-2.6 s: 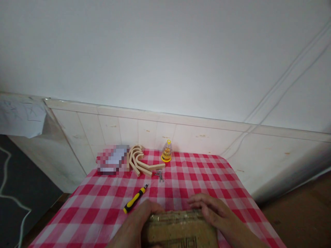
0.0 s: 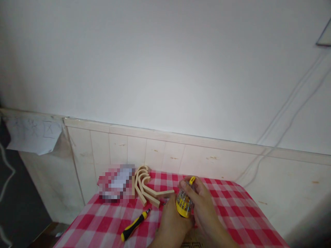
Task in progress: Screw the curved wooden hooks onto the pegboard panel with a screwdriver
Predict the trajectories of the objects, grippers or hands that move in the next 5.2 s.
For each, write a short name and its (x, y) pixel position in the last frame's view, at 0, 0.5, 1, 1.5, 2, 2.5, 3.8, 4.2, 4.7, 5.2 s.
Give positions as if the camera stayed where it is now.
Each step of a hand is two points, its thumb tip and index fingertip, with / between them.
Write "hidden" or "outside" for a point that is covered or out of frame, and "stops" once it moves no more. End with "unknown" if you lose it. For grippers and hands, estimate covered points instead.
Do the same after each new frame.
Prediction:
yellow screwdriver bit holder: (183, 206) (188, 212) (182, 206) (184, 206) (183, 206) (182, 205) stops
clear plastic cover with yellow loop: (188, 193) (194, 198) (187, 190) (188, 191) (186, 190) (185, 188) (185, 186) (194, 177) (190, 186) (189, 185)
left hand: (194, 218)/(187, 198) (195, 227)/(189, 201) (189, 214)/(181, 200) (189, 217)/(185, 200) (187, 214)/(184, 197) (189, 214)/(185, 199) (188, 213)/(185, 198) (187, 215)/(184, 203) (192, 215)/(183, 200) (193, 213)/(183, 201)
right hand: (181, 182)/(185, 182) (185, 194)/(192, 190) (177, 188)/(186, 184) (187, 194)/(186, 176) (182, 199)/(183, 173) (178, 196)/(184, 178) (180, 196)/(181, 178) (196, 175)/(195, 167) (186, 186)/(189, 177) (186, 187)/(188, 178)

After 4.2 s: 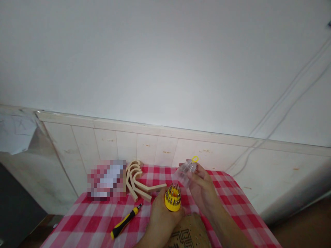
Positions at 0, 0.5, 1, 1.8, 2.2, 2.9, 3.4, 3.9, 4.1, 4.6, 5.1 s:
yellow screwdriver bit holder: (173, 198) (172, 200) (172, 200) (130, 235) outside outside stops
clear plastic cover with yellow loop: (186, 172) (183, 178) (181, 177) (182, 174) (180, 179) (180, 176) stops
small silver screw: hidden hidden hidden hidden hidden hidden (160, 194) (136, 212) (135, 214) (131, 204) (127, 207)
left hand: (179, 207)/(176, 196) (183, 208)/(175, 194) (184, 207)/(174, 196) (140, 244)/(140, 220) outside/(145, 230) outside/(123, 224) (142, 194)/(145, 191) (137, 211)/(141, 217) (138, 213)/(139, 216) (132, 204)/(133, 207) (126, 206)/(129, 214)
right hand: (188, 171)/(188, 162) (179, 179)/(182, 170) (179, 179)/(181, 171) (179, 178)/(181, 168) (175, 181)/(172, 181) (165, 195)/(158, 195) (163, 195)/(157, 197) (141, 213)/(133, 208) (141, 214)/(136, 204) (149, 224)/(144, 234) (150, 244)/(140, 243)

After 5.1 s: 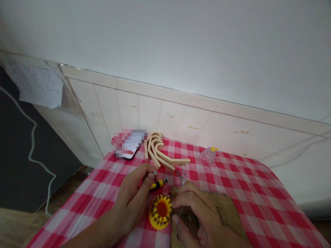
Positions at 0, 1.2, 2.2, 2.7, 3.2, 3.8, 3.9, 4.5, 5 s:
small silver screw: (155, 173) (165, 182) (169, 188) (168, 189) (168, 188) stops
metal screwdriver bit: (171, 209) (178, 179) (174, 189) (173, 189) (172, 190) (175, 190) stops
left hand: (154, 172)/(156, 180) (161, 181)/(166, 184) (166, 184)/(171, 190) (166, 184)/(171, 191) (166, 183)/(169, 193) (169, 183)/(167, 191) (170, 183)/(167, 190) (170, 185)/(168, 188) (168, 184)/(170, 185)
right hand: (182, 215)/(174, 212) (187, 182)/(179, 180) (179, 192)/(174, 185) (178, 193)/(176, 188) (179, 193)/(177, 188) (181, 192)/(180, 187) (181, 192)/(178, 187) (184, 193)/(184, 190) (183, 193)/(184, 189)

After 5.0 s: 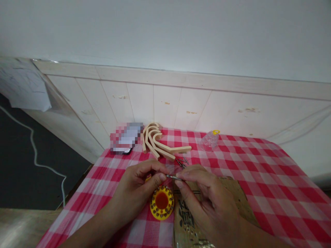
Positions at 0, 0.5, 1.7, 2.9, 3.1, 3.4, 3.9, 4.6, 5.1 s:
left hand: (167, 174)/(169, 175) (170, 174)/(171, 178) (168, 175)/(168, 182) (166, 176)/(163, 186) (166, 176)/(163, 186) (165, 177)/(165, 187) (165, 176)/(163, 186) (166, 176)/(169, 184) (166, 174)/(169, 175)
right hand: (182, 182)/(182, 178) (181, 183)/(177, 182) (179, 185)/(169, 184) (176, 175)/(173, 187) (174, 176)/(174, 189) (176, 179)/(170, 189) (174, 176)/(173, 189) (172, 177)/(168, 175) (177, 174)/(170, 171)

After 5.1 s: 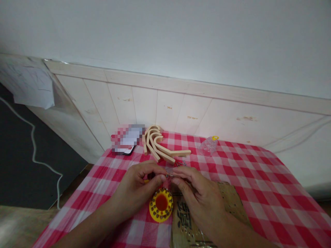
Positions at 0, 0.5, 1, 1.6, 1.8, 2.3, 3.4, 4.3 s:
left hand: (166, 176)/(170, 178) (165, 175)/(169, 176) (164, 176)/(170, 180) (164, 177)/(166, 184) (164, 177)/(165, 185) (165, 177)/(167, 186) (164, 176)/(168, 181) (165, 176)/(167, 178)
right hand: (177, 177)/(171, 174) (177, 179)/(172, 181) (176, 179)/(169, 175) (173, 182)/(168, 186) (173, 182)/(168, 186) (173, 182)/(169, 188) (175, 183)/(168, 184) (183, 179)/(176, 180)

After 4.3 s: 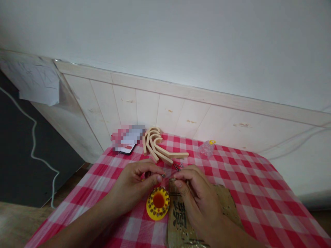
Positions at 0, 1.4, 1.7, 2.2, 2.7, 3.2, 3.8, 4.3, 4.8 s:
small silver screw: (163, 176) (160, 170) (158, 165) (157, 165) (156, 169) (156, 171) (162, 175) (163, 178) (163, 179)
metal screwdriver bit: (173, 178) (179, 179) (169, 194) (166, 204) hidden hidden hidden hidden hidden
metal screwdriver bit: hidden hidden hidden hidden hidden (158, 190) (169, 172) (166, 179) (165, 181)
left hand: (163, 175)/(165, 178) (160, 169)/(162, 173) (158, 165)/(159, 168) (157, 164)/(159, 167) (160, 166)/(156, 173) (160, 169)/(155, 173) (163, 173)/(166, 178) (164, 175)/(166, 181) (161, 176)/(166, 183)
right hand: (180, 178)/(174, 180) (183, 183)/(178, 179) (176, 188)/(173, 192) (173, 199)/(170, 207) (169, 189)/(160, 186) (164, 187)/(156, 188) (177, 172)/(168, 170) (174, 178)/(169, 174) (173, 191)/(162, 187)

